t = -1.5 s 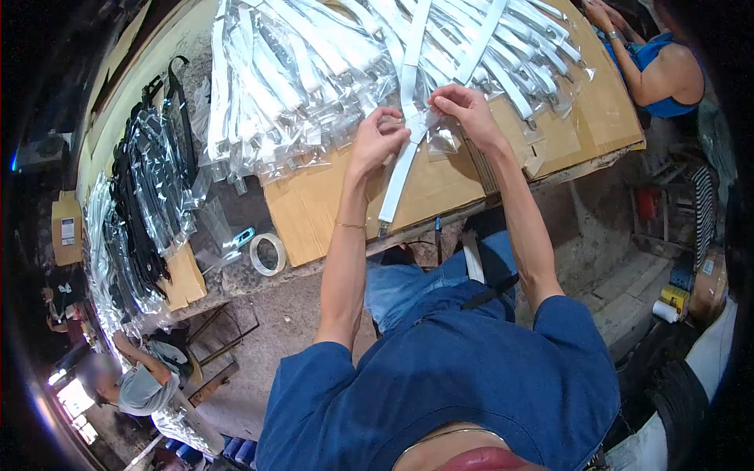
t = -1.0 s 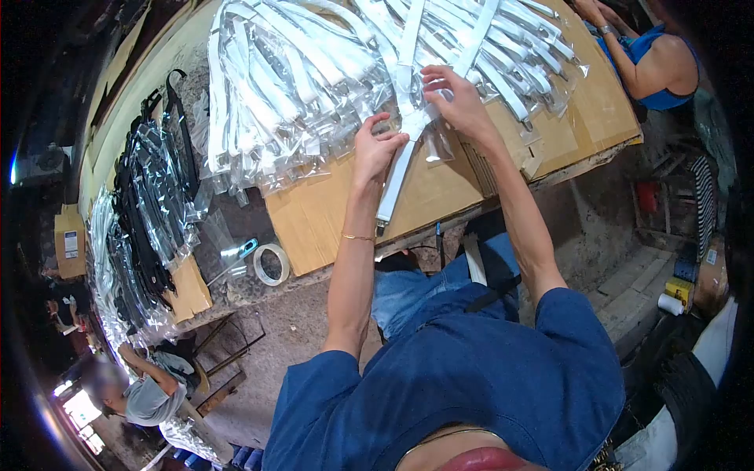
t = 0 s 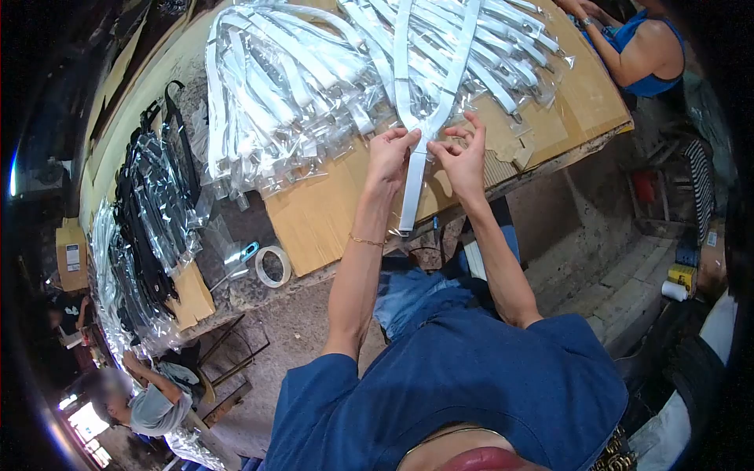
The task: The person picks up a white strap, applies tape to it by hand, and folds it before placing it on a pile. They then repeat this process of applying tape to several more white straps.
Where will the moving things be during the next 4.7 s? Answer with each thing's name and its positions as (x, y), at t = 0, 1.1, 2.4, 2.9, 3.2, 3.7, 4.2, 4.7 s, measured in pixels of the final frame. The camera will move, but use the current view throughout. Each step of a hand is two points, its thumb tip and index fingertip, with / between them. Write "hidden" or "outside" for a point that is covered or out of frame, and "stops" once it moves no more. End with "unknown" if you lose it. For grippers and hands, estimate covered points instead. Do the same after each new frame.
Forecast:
white Y-shaped suspender strap: (423, 130) (428, 147) (432, 153) (432, 155) (427, 157) (428, 163) (437, 150) (434, 153)
left hand: (417, 131)/(414, 132) (418, 147)/(416, 144) (422, 151)/(421, 147) (422, 154)/(420, 149) (418, 153)/(419, 150) (421, 154)/(421, 151) (432, 166)/(426, 152) (434, 167)/(403, 128)
right hand: (431, 142)/(465, 113) (434, 151)/(469, 124) (441, 153)/(476, 132) (446, 146)/(443, 143) (433, 155)/(433, 154) (431, 160)/(431, 153) (441, 156)/(441, 109) (431, 155)/(468, 117)

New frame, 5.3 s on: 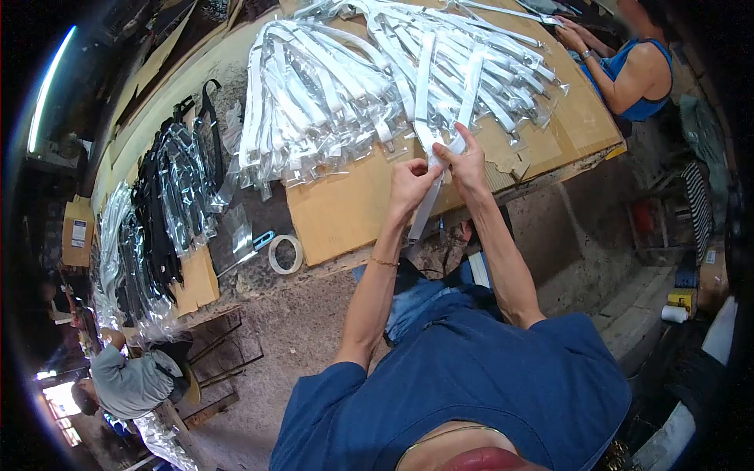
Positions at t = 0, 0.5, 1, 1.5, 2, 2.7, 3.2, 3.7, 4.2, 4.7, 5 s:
white Y-shaped suspender strap: (438, 153) (432, 135) (427, 115) (417, 129) (418, 134) stops
left hand: (438, 167)/(437, 171) (422, 156)/(418, 156) (425, 158)/(412, 152) (413, 138)/(416, 142) (404, 131)/(409, 138) (404, 130)/(409, 136) (403, 134)/(403, 142) (417, 145)/(419, 150) (413, 139)/(413, 139) (413, 129)/(410, 124) (412, 130)/(413, 124)
right hand: (436, 145)/(452, 125) (433, 134)/(439, 137) (449, 102)/(416, 90) (423, 110)/(399, 118) (425, 116)/(399, 121) (425, 116)/(398, 121) (412, 129)/(409, 118) (426, 115)/(410, 120) (423, 121)/(407, 129) (425, 136)/(424, 143) (431, 134)/(428, 138)

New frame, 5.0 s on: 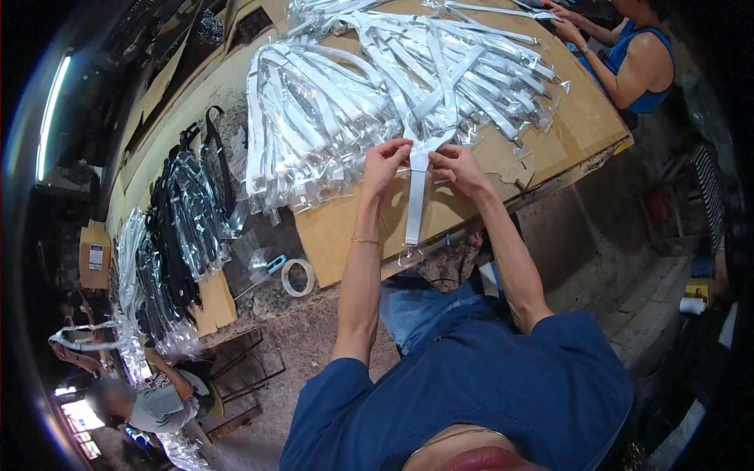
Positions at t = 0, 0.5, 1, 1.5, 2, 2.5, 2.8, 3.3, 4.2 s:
white Y-shaped suspender strap: (419, 154) (425, 155) (422, 134) (419, 130) (411, 138) stops
roll of clear tape: (298, 278) (298, 278) (298, 278) (298, 278) (295, 277) (295, 276) (304, 287) (396, 304) (437, 278)
left hand: (410, 150)/(411, 142) (414, 155)/(415, 149) (409, 135)/(410, 126) (406, 135)/(404, 123) (304, 279)/(293, 275) (307, 285)/(299, 282) (307, 302)/(303, 301) (398, 304)/(392, 312) (444, 267)/(446, 264)
right hand: (430, 152)/(427, 156) (434, 150)/(433, 154) (436, 176)/(437, 177) (437, 217)/(438, 214) (339, 266)/(334, 257) (307, 258)/(299, 257) (307, 273)/(307, 270) (408, 287)/(414, 289) (450, 261)/(453, 256)

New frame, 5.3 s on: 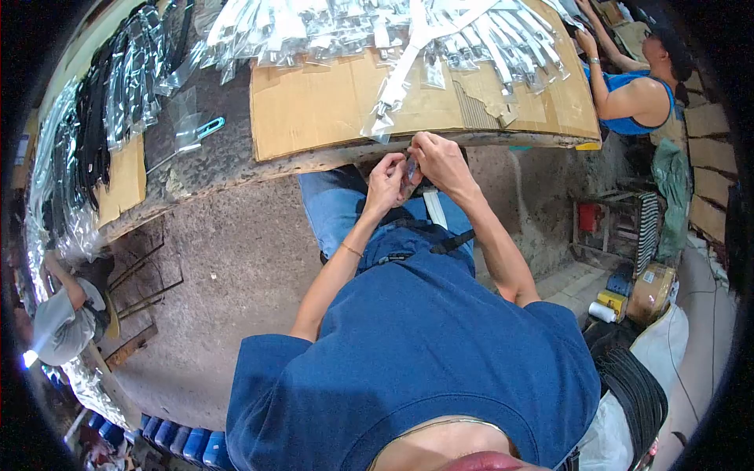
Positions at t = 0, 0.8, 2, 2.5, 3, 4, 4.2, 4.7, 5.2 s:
roll of clear tape: (401, 172) (359, 171) (219, 127) (230, 123) stops
left hand: (403, 162)/(406, 161) (354, 170)/(366, 159) (257, 119)/(251, 114) (388, 60)/(381, 54) (417, 36)/(420, 19) (422, 32)/(422, 29) (421, 30)/(423, 29) (425, 38)/(426, 29) (421, 42)/(422, 30)
right hand: (414, 147)/(421, 144) (368, 161)/(377, 122) (305, 89)/(310, 72) (483, 57)/(479, 55) (456, 18)/(452, 18) (434, 31)/(438, 32) (428, 35)/(432, 34) (429, 35)/(431, 35) (430, 30)/(434, 24)

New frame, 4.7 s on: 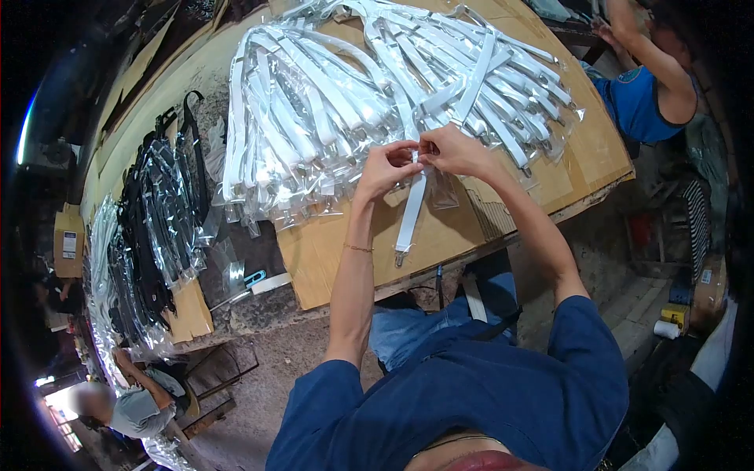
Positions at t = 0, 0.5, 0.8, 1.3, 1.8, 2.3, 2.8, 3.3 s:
white Y-shaped suspender strap: (421, 162) (423, 159) (424, 155) (426, 157) (429, 166) (448, 192) (464, 196) hidden
left hand: (421, 165)/(420, 148) (419, 167)/(417, 149) (418, 167)/(415, 148) (424, 165)/(397, 127) (427, 170)/(425, 166) (443, 180)/(443, 189) (446, 159)/(460, 172) (502, 104)/(432, 52)
right hand: (425, 158)/(427, 153) (423, 153)/(426, 140) (432, 146)/(455, 125) (421, 151)/(448, 122) (433, 153)/(462, 133) (455, 174)/(484, 157) (479, 233)/(466, 225) unknown

